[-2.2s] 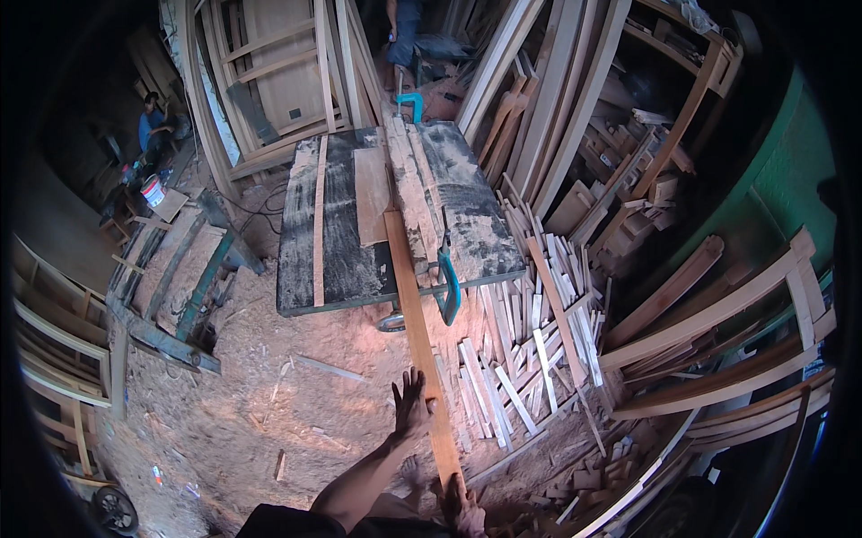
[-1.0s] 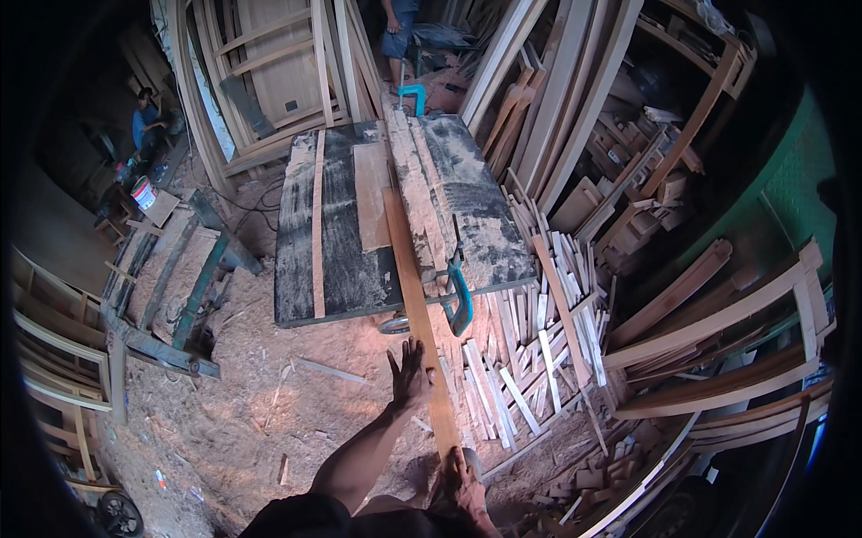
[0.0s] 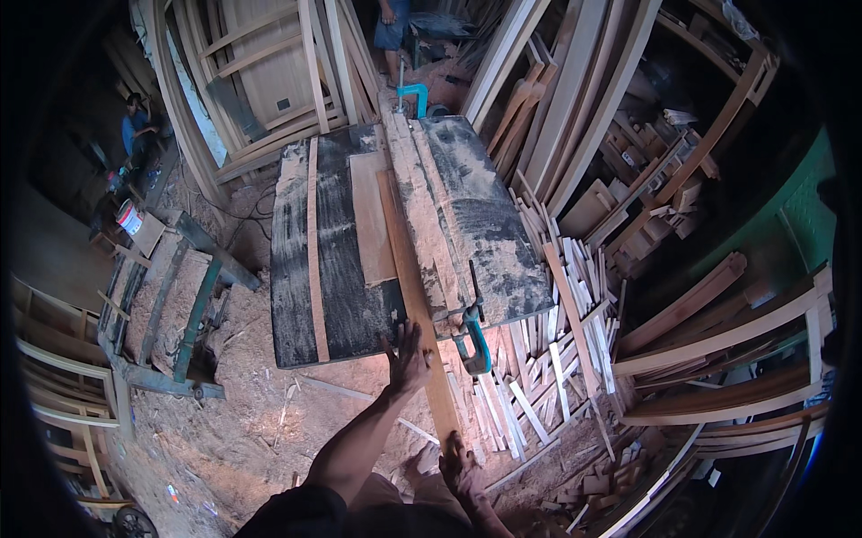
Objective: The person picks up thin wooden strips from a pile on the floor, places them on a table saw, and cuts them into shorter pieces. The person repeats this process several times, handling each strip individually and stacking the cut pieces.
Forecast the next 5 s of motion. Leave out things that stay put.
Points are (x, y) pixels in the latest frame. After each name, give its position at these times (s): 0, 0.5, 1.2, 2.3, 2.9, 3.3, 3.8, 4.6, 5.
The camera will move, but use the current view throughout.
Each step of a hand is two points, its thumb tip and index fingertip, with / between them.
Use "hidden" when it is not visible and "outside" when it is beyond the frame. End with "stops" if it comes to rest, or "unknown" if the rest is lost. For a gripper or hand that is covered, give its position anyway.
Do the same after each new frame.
long wooden board: (416, 303) (413, 298) (405, 262) (400, 233) (400, 238) (397, 224) (394, 216) (390, 215) (358, 343)
left hand: (431, 355)/(415, 326) (432, 381)/(418, 352) (424, 350)/(412, 319) (413, 347)/(415, 319) (429, 357)/(415, 312) (427, 340)/(411, 298) (422, 323)/(412, 300) (398, 306)/(402, 280) (340, 295)/(317, 260)
right hand: (439, 460)/(453, 434) (438, 455)/(451, 430) (428, 425)/(445, 397) (415, 366)/(432, 336) (424, 388)/(438, 360) (420, 373)/(434, 345) (414, 355)/(429, 327) (412, 342)/(426, 305) (497, 523)/(540, 473)

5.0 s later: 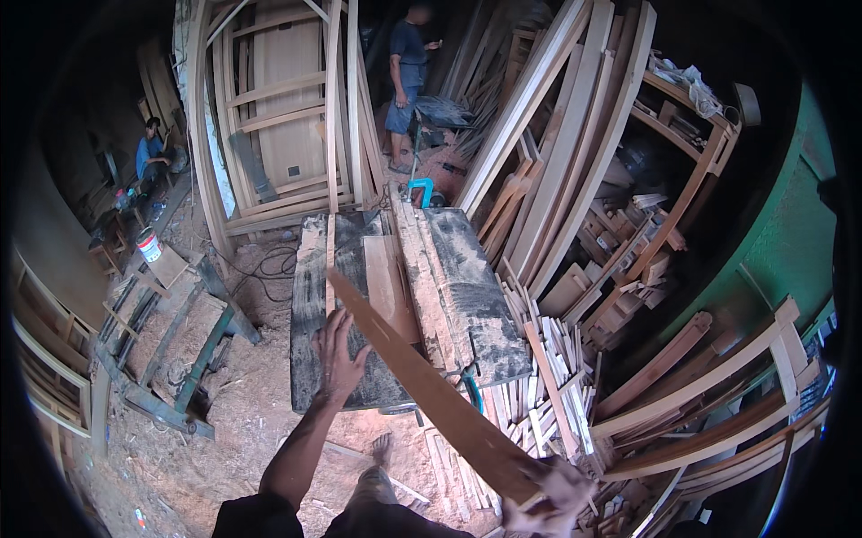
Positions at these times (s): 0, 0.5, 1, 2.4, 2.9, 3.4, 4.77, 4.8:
long wooden board: (411, 370) (501, 307) (405, 409) (424, 412) (422, 395) (422, 392) (416, 368) (415, 368)
left hand: (369, 349)/(356, 320) (417, 372)/(407, 359) (428, 434)/(423, 433) (440, 425)/(412, 409) (433, 403)/(406, 387) (440, 429)/(411, 407) (433, 422)/(411, 401) (433, 427)/(412, 406)
right hand: (506, 488)/(530, 454) (622, 468)/(624, 410) (474, 537)/(478, 536) (459, 536)/outside (457, 513)/(454, 530) (457, 508)/(452, 527) (445, 474)/(446, 491) (444, 474)/(447, 491)

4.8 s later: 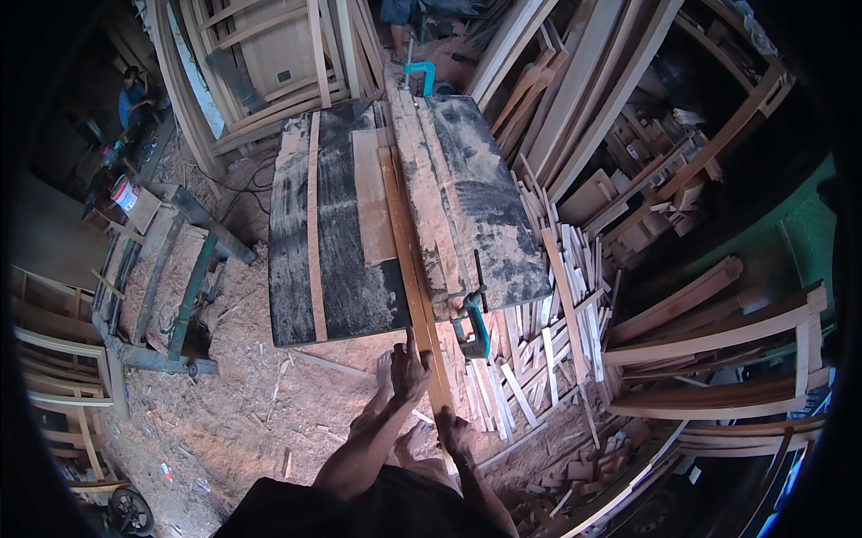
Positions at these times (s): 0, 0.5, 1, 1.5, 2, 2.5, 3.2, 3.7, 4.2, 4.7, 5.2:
long wooden board: (414, 280) (410, 261) (410, 251) (409, 239) (403, 231) (399, 237) (369, 249) (257, 241) (208, 212) (272, 223) (375, 275)
thin wooden strip: hidden hidden hidden hidden hidden (427, 260) (431, 230) (501, 245) (599, 375) (400, 496) (448, 499)
left hand: (432, 352)/(409, 326) (431, 345)/(415, 317) (429, 327)/(412, 298) (427, 312)/(410, 285) (428, 319)/(405, 297) (420, 344)/(425, 355) (379, 338)/(391, 350) (327, 358)/(320, 357) (288, 324)/(283, 319) (324, 367)/(319, 356) (372, 423)/(373, 415)
right hand: (443, 408)/(447, 423) (442, 386)/(441, 407) (439, 368)/(442, 387) (437, 352)/(432, 376) (433, 343)/(432, 369) (430, 355)/(437, 340) (444, 341)/(441, 364) (511, 434)/(489, 430) (498, 514)/(508, 511) outside outside

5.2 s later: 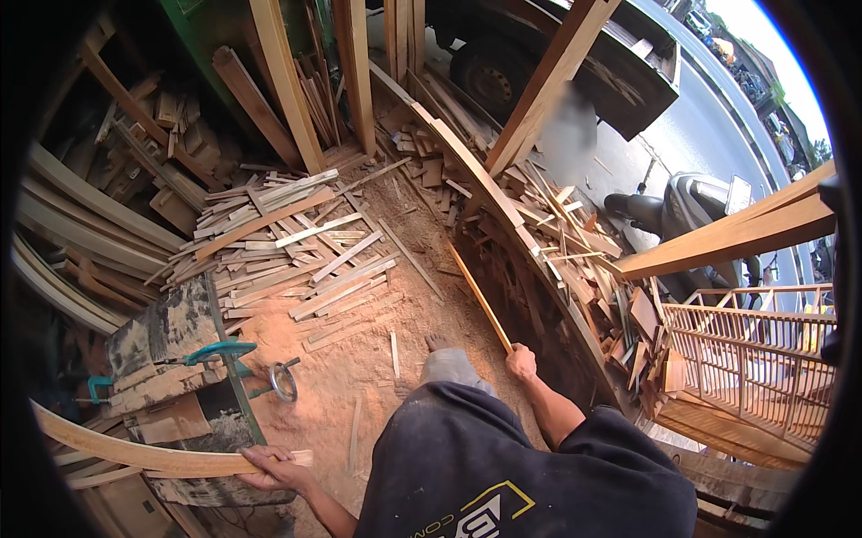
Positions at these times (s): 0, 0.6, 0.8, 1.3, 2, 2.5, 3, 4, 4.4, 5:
long wooden board: (128, 453) (131, 378) (130, 331) (221, 209) (263, 152) (136, 223) (114, 353) (287, 374) (264, 376) (254, 377)
thin wooden strip: (481, 300) (431, 223) (427, 236) (427, 236) (427, 236) (427, 236) hidden hidden hidden hidden
left hand: (246, 451)/(245, 448) (300, 387)/(292, 385) (324, 365)/(305, 363) (290, 303)/(305, 304) (297, 344)/(301, 347) (246, 364)/(231, 356) (288, 367)/(273, 379) (311, 363)/(290, 376) (288, 367)/(268, 375) (280, 367)/(258, 377)
right hand: (512, 352)/(511, 346) (457, 284)/(461, 282) (442, 324)/(444, 322) (337, 315)/(335, 313) (521, 160)/(514, 154) (454, 285)/(454, 269) (330, 387)/(321, 372) (424, 324)/(411, 312) (407, 331)/(392, 321) (393, 332)/(376, 324)

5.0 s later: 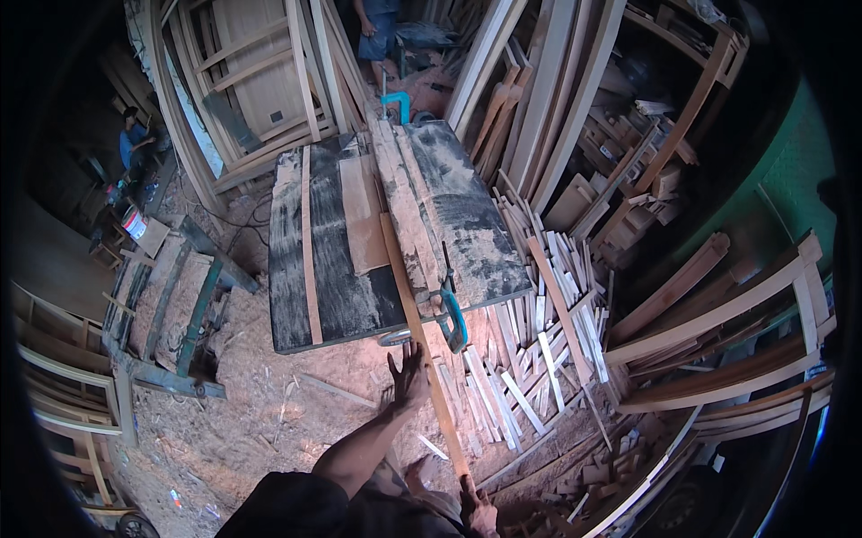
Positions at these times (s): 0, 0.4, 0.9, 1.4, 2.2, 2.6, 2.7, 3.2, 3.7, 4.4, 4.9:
long wooden board: (419, 339) (415, 320) (409, 304) (405, 292) (397, 262) (393, 244) (392, 240) (388, 228) (386, 225) (385, 218) (380, 210)
left hand: (428, 369)/(419, 344) (423, 352)/(414, 326) (415, 329)/(407, 302) (407, 322)/(401, 297) (412, 336)/(405, 314) (348, 384)/(351, 369) (341, 410)/(345, 400) (397, 339)/(399, 322) (412, 327)/(407, 304) (410, 309)/(403, 286) (404, 322)/(409, 294)
right hand: (459, 492)/(467, 476) (456, 477)/(463, 460) (450, 458)/(453, 438) (445, 439)/(448, 417) (432, 400)/(436, 379) (422, 369)/(428, 348) (419, 357)/(424, 337) (413, 329)/(417, 307) (418, 351)/(421, 326) (419, 338)/(416, 308) (412, 328)/(416, 295)

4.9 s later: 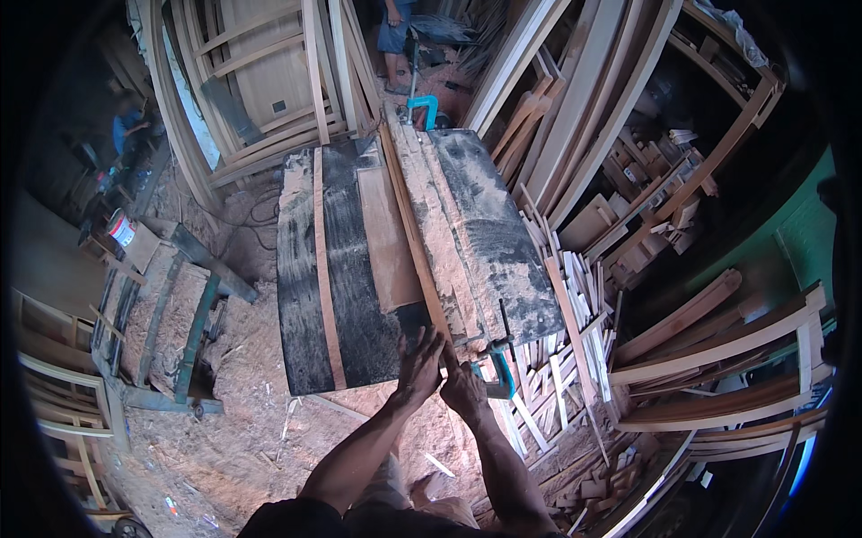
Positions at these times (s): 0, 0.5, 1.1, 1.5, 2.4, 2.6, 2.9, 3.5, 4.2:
long wooden board: (412, 239) (425, 288) (491, 458) (509, 377) (461, 362) (444, 380) (454, 427) (453, 401) (447, 377)
left hand: (434, 364)/(441, 336) (429, 337)/(425, 314) (407, 419)/(391, 394) (486, 451)/(486, 436) (478, 407)/(476, 407) (465, 419)/(456, 428) (472, 466)/(459, 464) (461, 432)/(445, 411) (454, 412)/(440, 387)
right hand: (446, 375)/(452, 339) (484, 414)/(486, 379) (757, 464)/(742, 443) (530, 500)/(540, 466) (500, 519)/(501, 521) (502, 528)/(504, 528) outside outside/(491, 526) (483, 526)/(489, 506)

